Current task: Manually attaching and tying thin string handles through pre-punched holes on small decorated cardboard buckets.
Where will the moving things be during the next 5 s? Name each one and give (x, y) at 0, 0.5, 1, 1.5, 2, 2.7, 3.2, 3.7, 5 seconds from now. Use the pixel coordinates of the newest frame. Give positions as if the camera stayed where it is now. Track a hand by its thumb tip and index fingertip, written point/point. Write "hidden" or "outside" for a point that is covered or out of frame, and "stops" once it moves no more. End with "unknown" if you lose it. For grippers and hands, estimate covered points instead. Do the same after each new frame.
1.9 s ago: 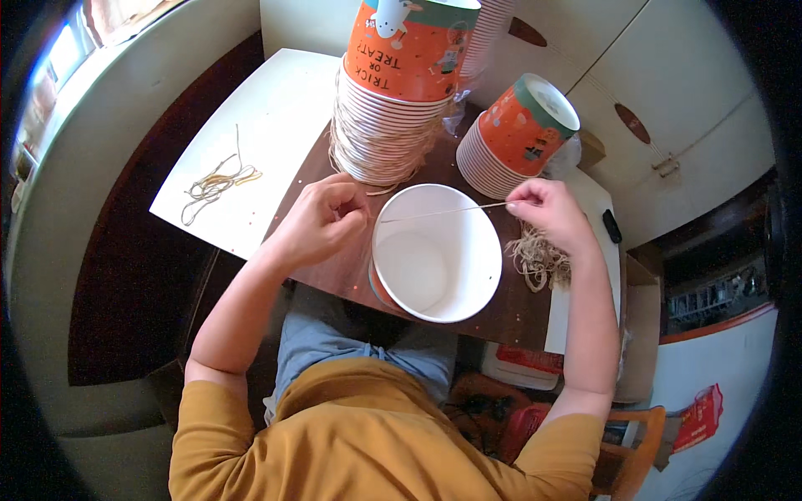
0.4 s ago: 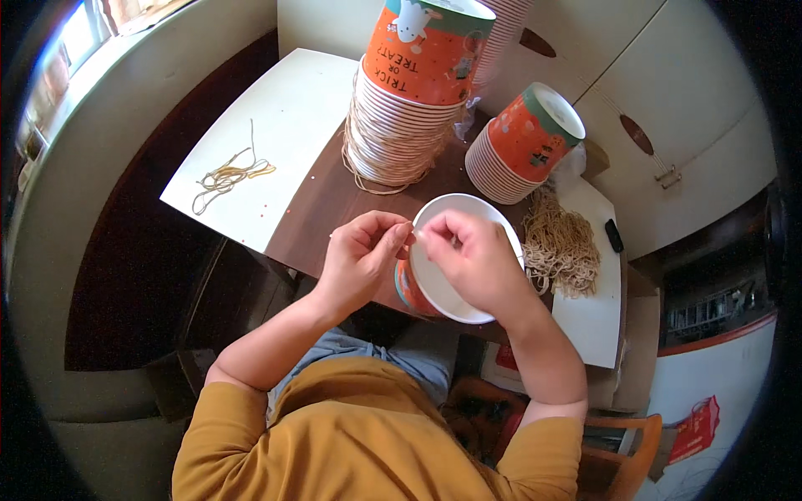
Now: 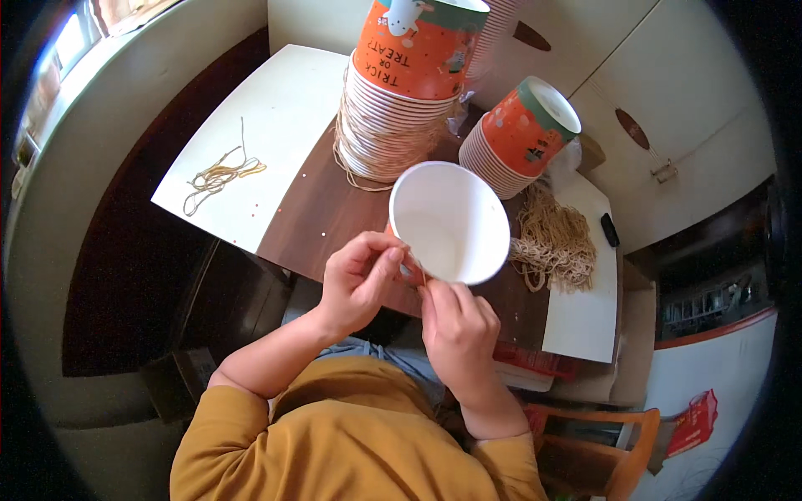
orange Halloween paper bucket: (447, 225) (439, 214) (440, 213) (405, 194) (401, 191) (396, 188) (388, 187) (380, 186) (373, 184)
thin beige string: (419, 269) (413, 261) (399, 288) (393, 261) (368, 262) (372, 260) (376, 258) (370, 260) (375, 255)
left hand: (398, 254)/(405, 249) (399, 289)/(419, 257) (391, 279)/(402, 272) (386, 265)/(383, 259) (367, 253)/(365, 248) (366, 258)/(365, 252) (366, 262)/(370, 251) (364, 265)/(366, 255) (366, 258)/(362, 236)
right hand: (427, 295)/(431, 289) (392, 307)/(400, 305) (430, 259)/(430, 252) (399, 268)/(400, 254) (386, 260)/(365, 240) (382, 252)/(375, 245) (386, 254)/(375, 245) (380, 242)/(363, 239) (393, 256)/(404, 248)

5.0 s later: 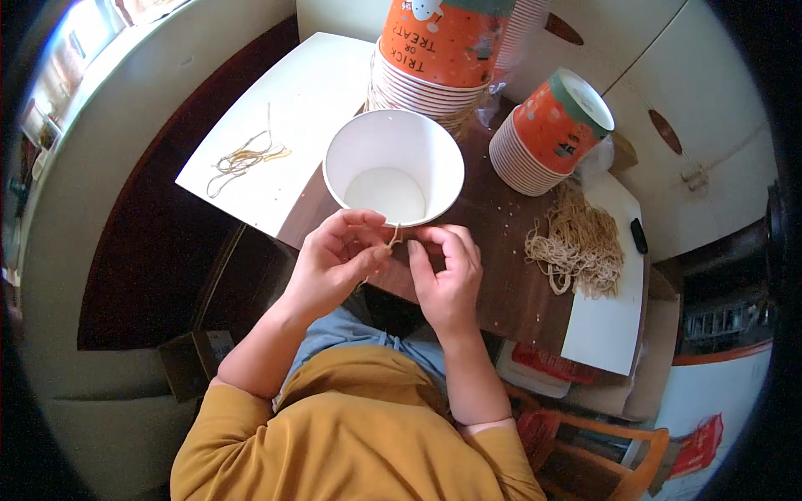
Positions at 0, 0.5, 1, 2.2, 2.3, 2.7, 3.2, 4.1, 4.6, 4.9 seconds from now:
orange Halloween paper bucket: (393, 170) (374, 189) (389, 183) (449, 212) (450, 211) (448, 212) (449, 212) (448, 208) (448, 208) (447, 214)
thin beige string: (392, 243) (365, 276) (379, 268) (525, 195) (526, 196) (511, 224) (514, 200) (432, 244) (429, 234) (434, 185)
left hand: (383, 246)/(380, 224) (360, 284)/(348, 227) (373, 287)/(377, 248) (380, 217)/(403, 207) (379, 218)/(402, 206) (387, 225)/(402, 195) (435, 233)/(431, 231) (416, 259)/(407, 245) (389, 210)/(394, 187) (402, 177)/(404, 166)
right hand: (412, 246)/(424, 238) (369, 270)/(365, 258) (382, 272)/(384, 261) (550, 183)/(541, 202) (545, 189)/(539, 208) (525, 201)/(519, 220) (586, 178)/(570, 198) (433, 247)/(420, 232) (435, 234)/(430, 234) (432, 183)/(432, 188)

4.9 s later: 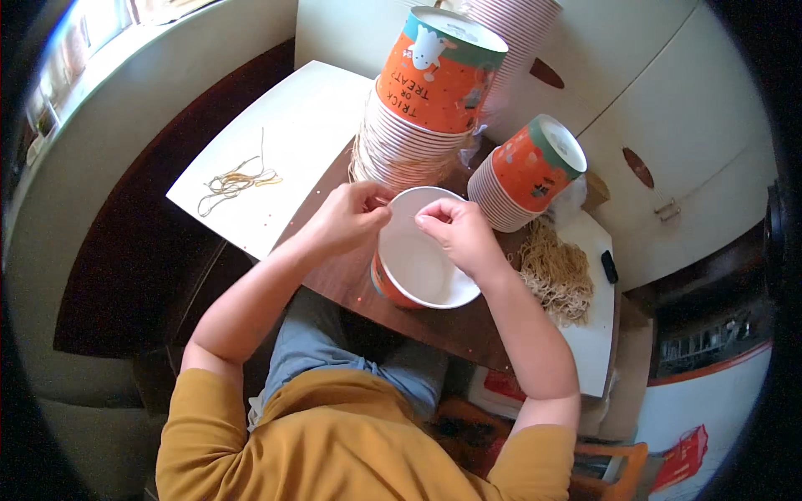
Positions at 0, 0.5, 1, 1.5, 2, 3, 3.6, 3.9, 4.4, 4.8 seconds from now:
orange Halloween paper bucket: (429, 249) (435, 260) (436, 259) (427, 263) (416, 233) (420, 242) (380, 219) (340, 209) (353, 212) (361, 213)
thin beige string: (417, 222) (396, 229) (392, 224) (405, 265) (405, 283) (386, 262) (355, 268) (318, 212) (340, 213) (349, 214)
left hand: (389, 213)/(390, 203) (378, 228)/(384, 220) (381, 228)/(389, 217) (355, 262)/(351, 258) (379, 272)/(385, 268) (372, 287)/(370, 279) (357, 281)/(355, 277) (340, 273)/(336, 269) (346, 275)/(343, 269) (353, 277)/(348, 272)
right hand: (416, 220)/(416, 225) (403, 230)/(403, 235) (396, 225)/(396, 230) (404, 335)/(429, 263) (429, 295)/(435, 290) (398, 290)/(405, 286) (371, 286)/(374, 275) (352, 275)/(340, 267) (367, 276)/(357, 269) (365, 280)/(359, 280)

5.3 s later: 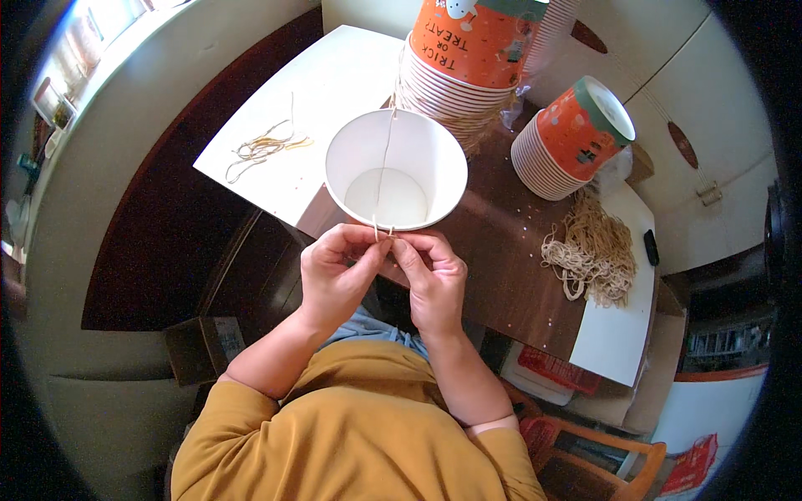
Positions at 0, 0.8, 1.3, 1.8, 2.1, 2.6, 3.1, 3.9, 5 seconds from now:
orange Halloween paper bucket: (396, 172) (392, 170) (392, 171) (389, 166) (391, 167) (394, 169) (396, 170) (395, 173) (409, 126)
thin beige string: (382, 173) (378, 171) (381, 171) (379, 166) (380, 166) (374, 173) (372, 174) (377, 187) (380, 230)
left hand: (382, 242)/(380, 239) (378, 241)/(376, 235) (383, 253)/(384, 237) (377, 253)/(379, 241) (378, 244)/(388, 222) (367, 247)/(378, 228) (373, 246)/(373, 238) (371, 284)/(365, 276) (247, 218)/(280, 159)
right hand: (398, 243)/(393, 240) (396, 240)/(390, 237) (398, 237)/(384, 233) (398, 228)/(387, 224) (405, 231)/(394, 227) (413, 229)/(404, 229) (422, 226)/(411, 227) (386, 265)/(382, 253) (487, 135)/(489, 114)

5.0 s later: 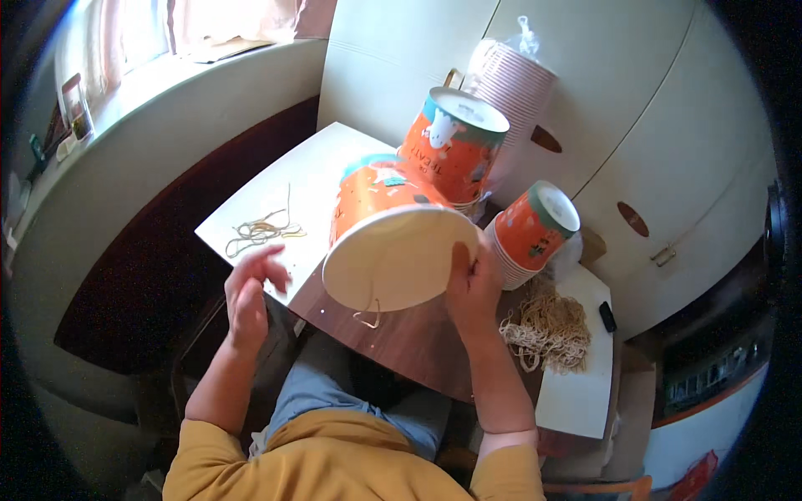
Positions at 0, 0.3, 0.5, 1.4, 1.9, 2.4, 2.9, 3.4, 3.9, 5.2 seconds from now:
orange Halloween paper bucket: (399, 234) (414, 156) (457, 89) (459, 143) stops
orange Halloween paper bucket: (536, 225) (536, 225) (536, 225) (539, 226) (577, 188) (476, 286) (446, 312) stops
thin beige string: (368, 313) (386, 306) hidden hidden hidden hidden hidden hidden hidden hidden
thin beige string: hidden hidden hidden hidden hidden hidden hidden (558, 289) (547, 302) (469, 376)
left hand: (268, 289)/(293, 246) (341, 203)/(326, 101) (415, 142)/(384, 29) (435, 222)/(391, 168) (421, 229)/(395, 180) (440, 340)/(452, 315) (425, 364)/(443, 351) (528, 311)/(533, 281) (528, 323)/(524, 310) (452, 390)/(441, 386)
right hand: (456, 242)/(459, 225) (501, 221)/(499, 157) (528, 122)/(516, 94) (543, 225)/(558, 213) (597, 180)/(610, 177) (516, 325)/(503, 314) (505, 307)/(513, 310) (579, 261)/(574, 264) (584, 275)/(579, 276) (474, 388)/(478, 350)

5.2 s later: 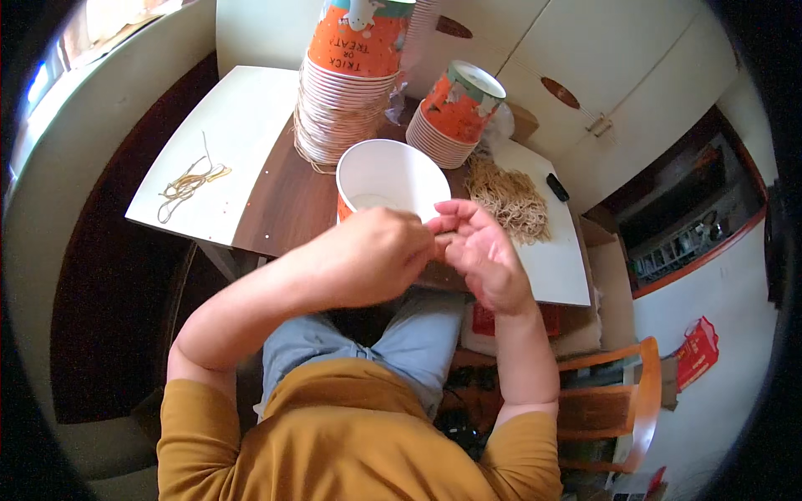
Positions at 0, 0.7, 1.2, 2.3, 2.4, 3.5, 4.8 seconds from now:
orange Halloween paper bucket: (391, 190) (391, 190) (391, 212) (396, 224) (394, 225) (425, 216) (428, 212)
thin beige string: (440, 239) (402, 187) (406, 169) (411, 177) (411, 178) (395, 201) (385, 205)
left hand: (427, 259)/(414, 260) (373, 190)/(368, 182) (369, 159)/(364, 160) (374, 170)/(369, 167) (373, 169)/(368, 166) (362, 196)/(364, 195) (355, 208)/(356, 206)
right hand: (450, 248)/(438, 212) (426, 196)/(429, 194) (415, 172)/(418, 170) (418, 179)/(421, 175) (416, 181)/(419, 177) (403, 200)/(403, 200) (392, 206)/(394, 204)

